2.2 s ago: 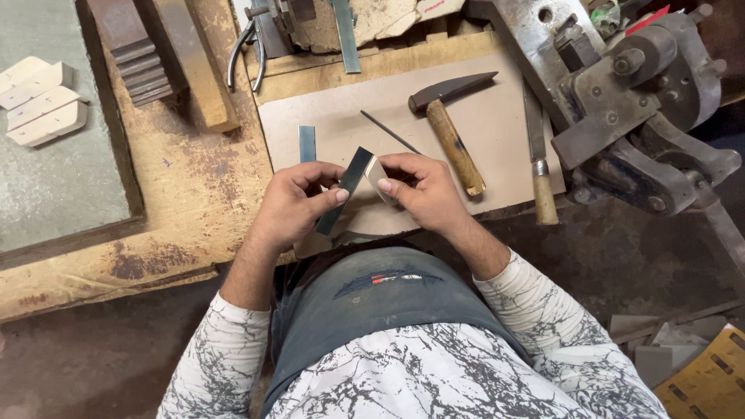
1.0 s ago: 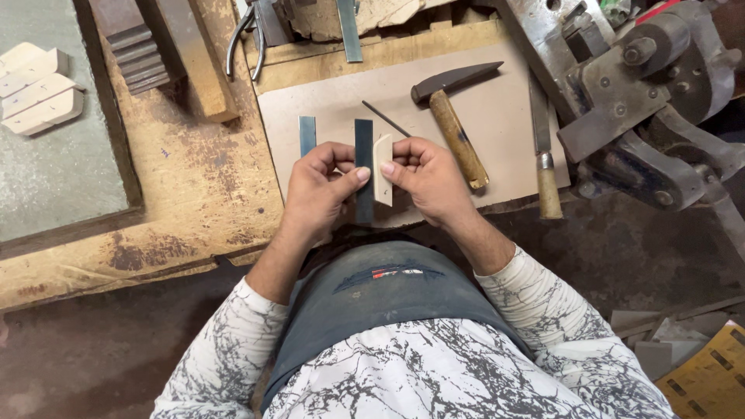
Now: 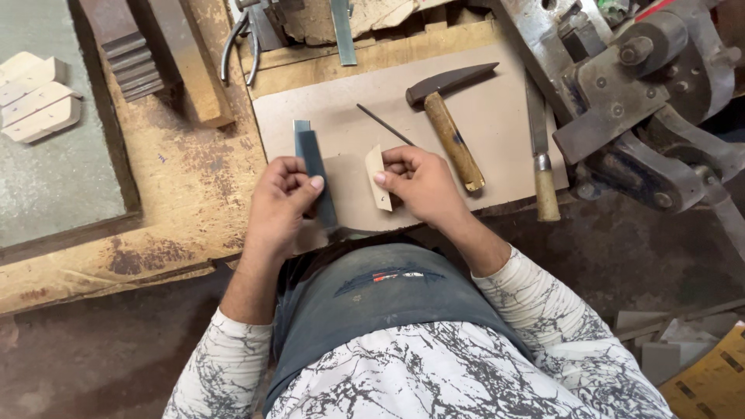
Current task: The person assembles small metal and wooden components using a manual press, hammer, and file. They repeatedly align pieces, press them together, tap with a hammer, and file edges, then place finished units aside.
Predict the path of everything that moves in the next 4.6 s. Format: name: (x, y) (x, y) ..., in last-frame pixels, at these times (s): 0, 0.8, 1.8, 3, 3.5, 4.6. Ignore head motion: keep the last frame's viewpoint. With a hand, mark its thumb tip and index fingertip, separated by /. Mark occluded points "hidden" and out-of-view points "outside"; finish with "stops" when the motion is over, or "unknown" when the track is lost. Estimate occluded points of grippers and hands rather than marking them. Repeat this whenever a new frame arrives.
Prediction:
dark steel strip: (317, 179) (334, 202) (379, 188) (386, 180) stops
small pale wooden piece: (378, 178) (386, 170) (383, 151) (375, 141) (378, 143) (383, 137)
left hand: (319, 180)/(311, 169) (334, 212)/(335, 202) (364, 188)/(376, 173) (368, 189)/(380, 173) (356, 191)/(377, 175) (358, 192)/(384, 177)
right hand: (376, 174)/(376, 160) (392, 193)/(395, 168) (402, 190)/(401, 165) (394, 186)/(388, 163) (397, 183)/(390, 168) (403, 180)/(395, 163)

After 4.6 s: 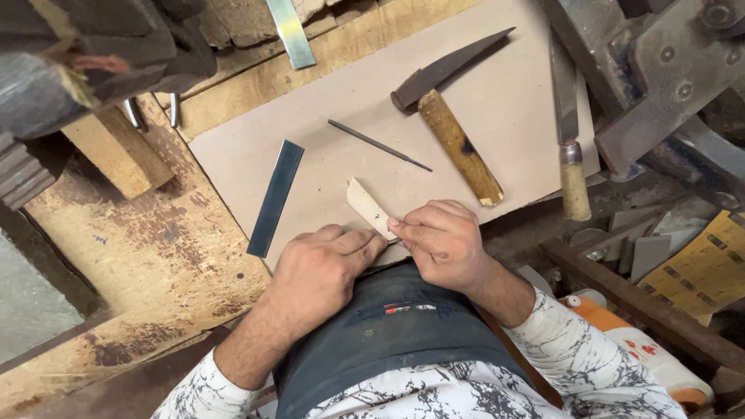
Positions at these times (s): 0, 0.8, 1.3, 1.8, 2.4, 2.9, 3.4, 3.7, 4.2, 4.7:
dark steel strip: (387, 243) (449, 135) (524, 29) (525, 16) (571, 90) (355, 259) (360, 250) (363, 246) (366, 241) (372, 241)
small pale wooden piece: (371, 209) (365, 252) (365, 252) (365, 252) (365, 252) (365, 252) (358, 222) (363, 217) (367, 212) (371, 214)
steel press lever: outside outside (685, 280) (668, 295) outside hidden hidden hidden hidden hidden
left hand: (355, 264)/(381, 240) (414, 153)/(447, 140) (501, 37)/(535, 13) (485, 42)/(529, 10) (501, 106)/(567, 92) (326, 266)/(341, 254) (338, 261)/(355, 231) (340, 258)/(357, 228) (343, 249)/(362, 224) (347, 262)/(371, 238)
right hand: (403, 234)/(391, 224) (677, 255)/(733, 249) (727, 346)/outside (675, 337)/(710, 344) (726, 304)/outside (381, 274)/(368, 228) (379, 254)/(380, 222) (380, 252)/(387, 220) stops

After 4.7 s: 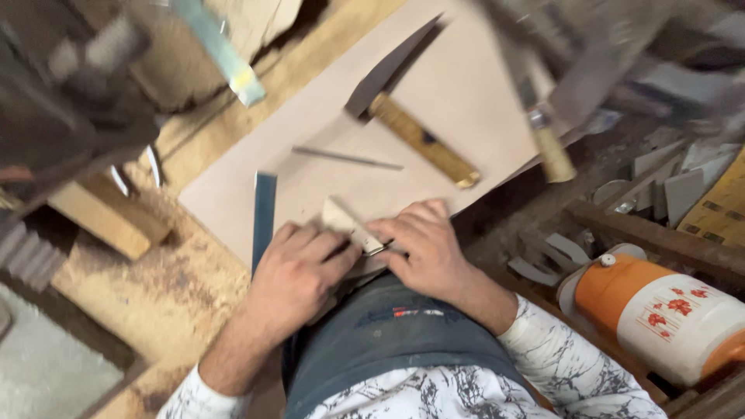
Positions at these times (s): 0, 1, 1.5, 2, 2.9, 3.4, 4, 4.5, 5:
dark steel strip: (359, 251) outside outside (446, 5) (323, 274) (337, 278) (339, 278) (350, 271) (356, 271)
small pale wooden piece: (350, 226) (320, 259) (320, 259) (320, 259) (320, 259) (326, 254) (328, 252) (335, 247) (334, 217)
left hand: (340, 277)/(356, 249) outside outside (429, 10)/outside (315, 291)/(317, 270) (324, 288)/(330, 262) (323, 282)/(331, 259) (340, 282)/(339, 259) (348, 285)/(346, 267)
right hand: (377, 259)/(373, 225) (700, 235)/(729, 235) (703, 247)/(725, 249) (689, 232)/(724, 236) (363, 284)/(346, 246) (361, 273)/(352, 245) (368, 268)/(354, 248) (376, 260)/(359, 244) (382, 265)/(366, 231)

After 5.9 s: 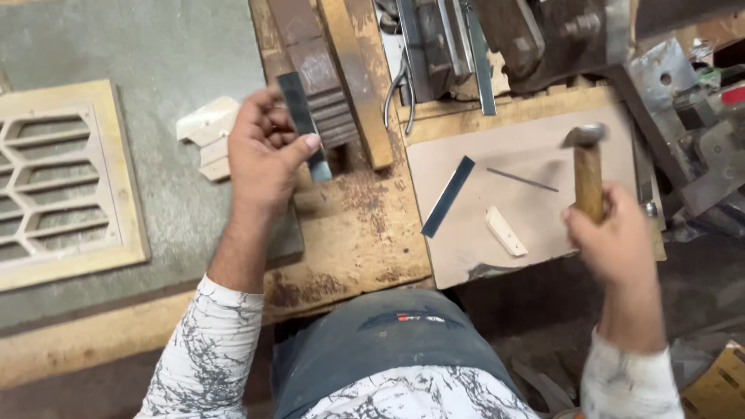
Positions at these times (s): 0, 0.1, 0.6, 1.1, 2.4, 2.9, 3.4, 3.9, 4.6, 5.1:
dark steel strip: (304, 126) (307, 113) (305, 85) (306, 79) (303, 73) (305, 69) (307, 72) (306, 71) (306, 82) (395, 208)
wooden-handled hammer: (588, 175) (556, 188) (368, 159) (347, 151) (349, 151) (351, 153) (357, 170) (360, 151) (397, 152) (584, 192)
left hand: (315, 133)/(284, 86) (317, 118)/(302, 89) (310, 89)/(299, 69) (313, 84)/(300, 62) (312, 81)/(301, 60) (312, 81)/(301, 58) (315, 85)/(302, 61) (312, 81)/(299, 58) (312, 85)/(301, 66) (401, 199)/(388, 168)
right hand: (568, 211)/(582, 197) (517, 241)/(536, 206) (377, 225)/(393, 171) (361, 219)/(370, 164) (356, 211)/(366, 156) (360, 219)/(370, 166) (356, 221)/(369, 172) (366, 217)/(380, 164) (389, 216)/(412, 170) (569, 232)/(597, 201)

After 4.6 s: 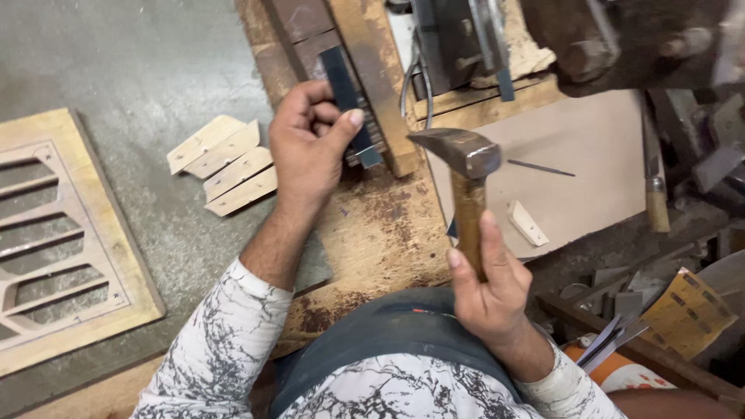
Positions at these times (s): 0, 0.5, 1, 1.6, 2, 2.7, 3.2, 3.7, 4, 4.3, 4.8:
dark steel strip: (349, 107) (448, 238) (500, 238) (520, 252) (528, 259) (533, 264) (535, 263) (573, 233) (641, 159) (672, 127) (684, 109)
small pale wooden piece: (527, 223) (527, 223) (527, 223) (540, 250) (545, 256) (566, 264) (566, 259) (614, 240) stops
wooden-handled hammer: (469, 194) (615, 205) (624, 198) stops
steel press lever: hidden outside outside outside outside outside outside outside outside (741, 311) outside
left hand: (357, 111)/(343, 89) (454, 228)/(440, 198) (504, 245)/(506, 234) (530, 264)/(503, 235) (535, 262)/(517, 240) (514, 264)/(535, 242) (527, 261)/(540, 254) (563, 243)/(569, 234) (628, 170)/(633, 160) (667, 131)/(678, 121) (661, 123)/(678, 111)
right hand: (453, 253)/(486, 213) (597, 241)/(630, 215) (589, 246)/(596, 215) (548, 267)/(561, 252) (553, 271)/(569, 258) (552, 274)/(567, 259) (544, 264)/(552, 247) (698, 270)/(728, 264) (705, 301)/outside (689, 316)/(705, 317) (689, 312)/(704, 326)

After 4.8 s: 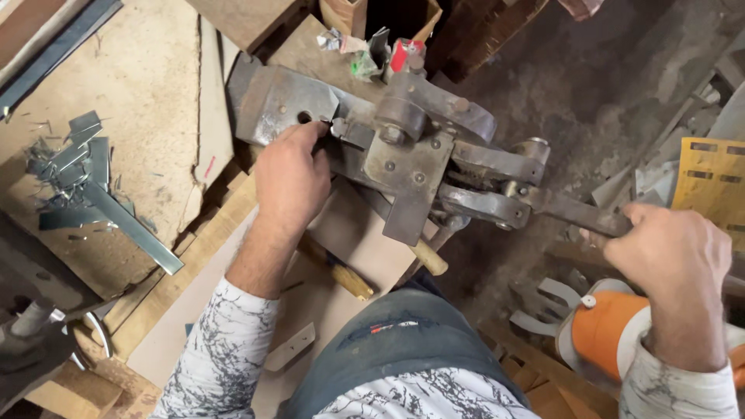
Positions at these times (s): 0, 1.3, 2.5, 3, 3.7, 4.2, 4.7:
dark steel strip: (325, 126) (329, 131) (322, 151) (311, 152) (309, 361) (314, 374) (313, 383)
small pale wooden piece: (290, 347) (290, 347) (290, 347) (290, 347) (291, 379) (300, 379) (299, 391)
steel press lever: (600, 220) (597, 219) (603, 228) (590, 219) (554, 235) stops
left hand: (319, 156)/(323, 131) (315, 166)/(329, 123) (299, 162)/(313, 147) (284, 173)/(302, 159) (300, 383)/(294, 374) (293, 389)/(277, 371) (285, 398)/(273, 377)
right hand: (581, 241)/(623, 234) (585, 240)/(616, 238) (596, 247)/(614, 239) (576, 235)/(608, 225) (348, 365)/(306, 334) (342, 340)/(323, 340) (345, 347)/(328, 349)

